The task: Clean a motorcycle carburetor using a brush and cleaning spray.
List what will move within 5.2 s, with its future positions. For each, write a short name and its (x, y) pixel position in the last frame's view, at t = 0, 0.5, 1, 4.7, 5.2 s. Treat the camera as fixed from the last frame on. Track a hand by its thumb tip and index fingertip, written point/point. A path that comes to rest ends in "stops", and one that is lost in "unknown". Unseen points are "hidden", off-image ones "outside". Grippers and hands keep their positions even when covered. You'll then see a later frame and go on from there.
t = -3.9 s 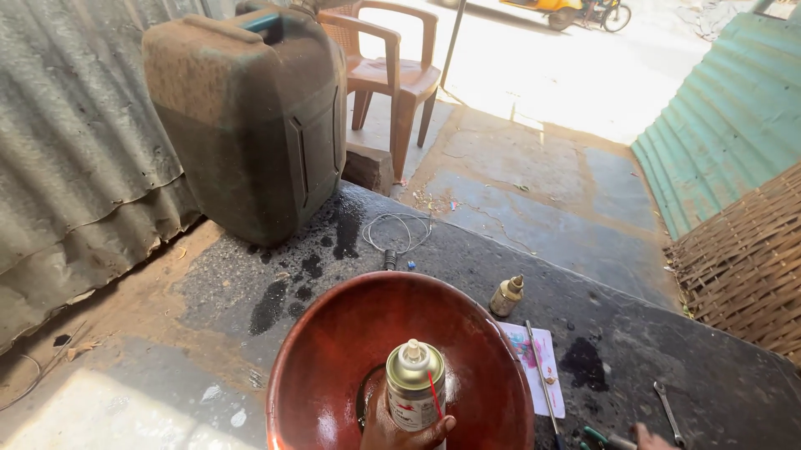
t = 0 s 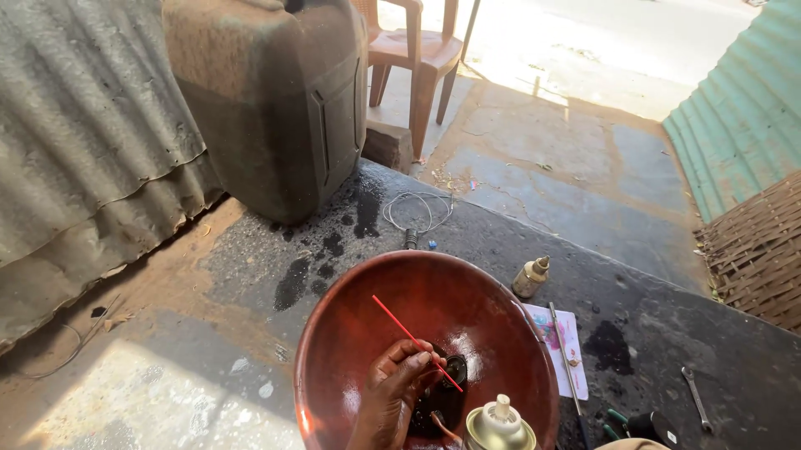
thin red spray straw: (417, 342) (444, 383) (437, 377) hidden (468, 411)
left hand: (426, 356)/(431, 351) (464, 401)/(476, 394) (444, 384)/(450, 381) unknown

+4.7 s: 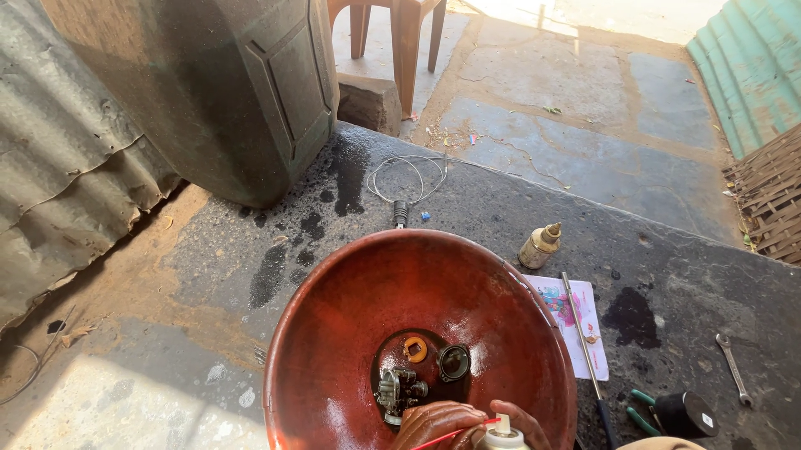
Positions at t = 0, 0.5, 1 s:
thin red spray straw: hidden (454, 441) (437, 426)

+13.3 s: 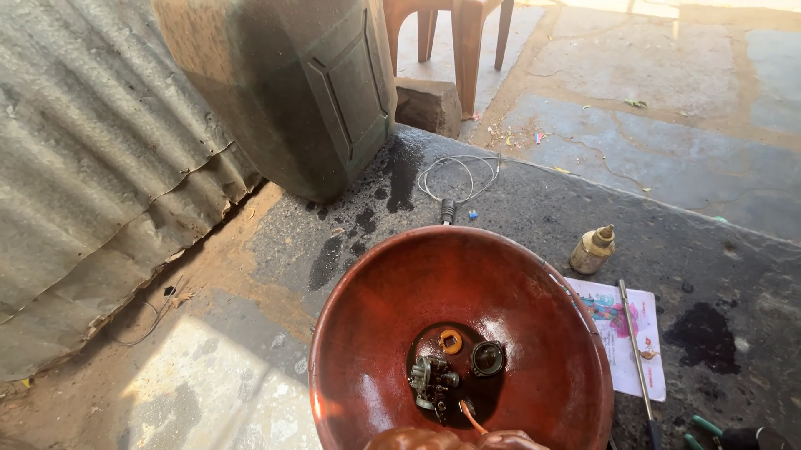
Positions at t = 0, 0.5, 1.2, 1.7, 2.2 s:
aerosol spray can: hidden (530, 437) (695, 448) outside outside
thin red spray straw: hidden (431, 411) (635, 347) (631, 384) (497, 390)
metal carburetor body: (431, 380) (431, 380) (431, 380) (426, 361) (402, 353)

